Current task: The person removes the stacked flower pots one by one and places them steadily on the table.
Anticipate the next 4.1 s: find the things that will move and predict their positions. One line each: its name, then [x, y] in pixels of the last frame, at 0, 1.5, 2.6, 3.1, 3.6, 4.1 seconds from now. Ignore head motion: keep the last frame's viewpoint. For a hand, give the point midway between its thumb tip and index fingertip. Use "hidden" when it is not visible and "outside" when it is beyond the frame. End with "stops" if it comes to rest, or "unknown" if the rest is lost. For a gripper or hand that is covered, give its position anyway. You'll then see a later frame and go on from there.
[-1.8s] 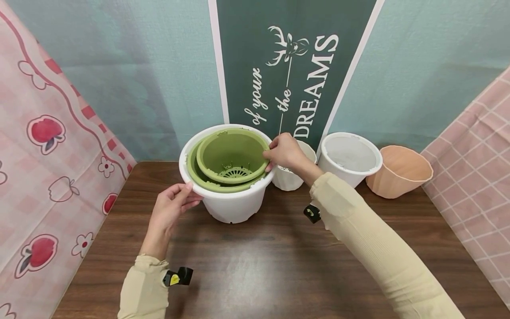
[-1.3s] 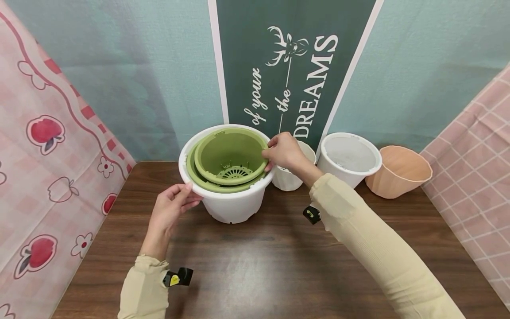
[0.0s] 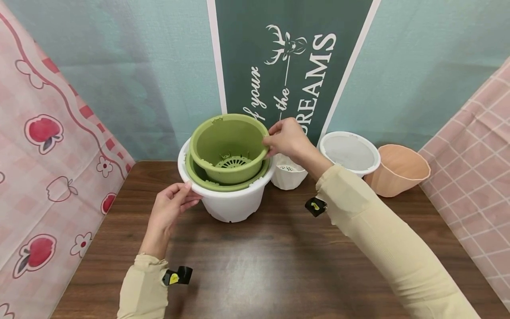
small green plastic flower pot: [229, 150] [232, 134] [249, 129] [269, 127] [292, 129] [311, 134]
right hand: [269, 139] [277, 119] [296, 111] [317, 111] [342, 113] [361, 118]

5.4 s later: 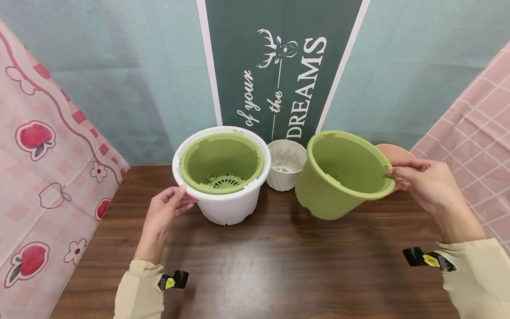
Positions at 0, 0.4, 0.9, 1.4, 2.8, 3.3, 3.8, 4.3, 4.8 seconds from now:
small green plastic flower pot: [343, 175] [363, 191] [383, 203] [391, 206] [395, 203] [395, 202] [387, 204] stops
right hand: [395, 167] [413, 187] [431, 204] [441, 210] [446, 207] [447, 207] [451, 207] [458, 204] [449, 198]

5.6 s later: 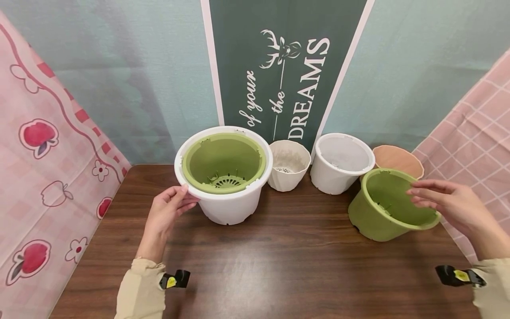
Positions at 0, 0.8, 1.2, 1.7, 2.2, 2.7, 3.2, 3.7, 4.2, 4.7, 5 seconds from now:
right hand: [424, 190] [388, 183] [367, 180] [341, 178] [322, 177] [311, 175] [301, 174] [290, 173] [281, 170] [277, 169] [276, 168]

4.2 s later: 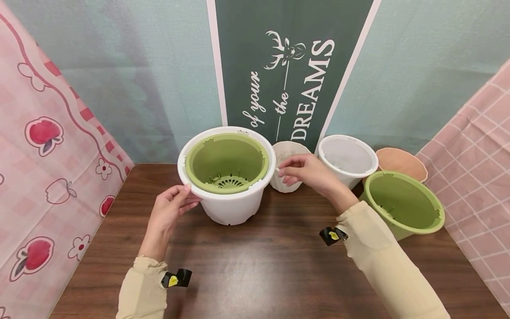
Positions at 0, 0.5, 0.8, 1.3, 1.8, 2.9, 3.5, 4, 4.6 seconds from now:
right hand: [285, 170] [280, 170] [279, 168] [276, 167] [273, 168] [271, 172] stops

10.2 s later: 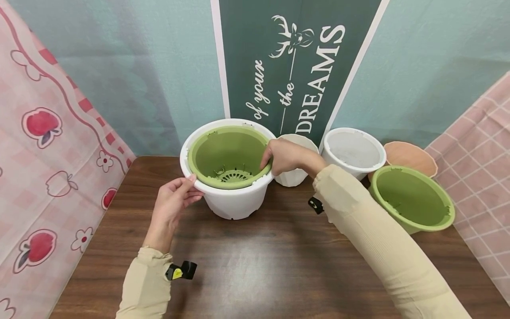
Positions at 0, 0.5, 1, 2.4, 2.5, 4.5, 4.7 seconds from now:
right hand: [275, 170] [276, 169] [276, 169] [276, 163] [276, 163] [284, 161] [284, 161]

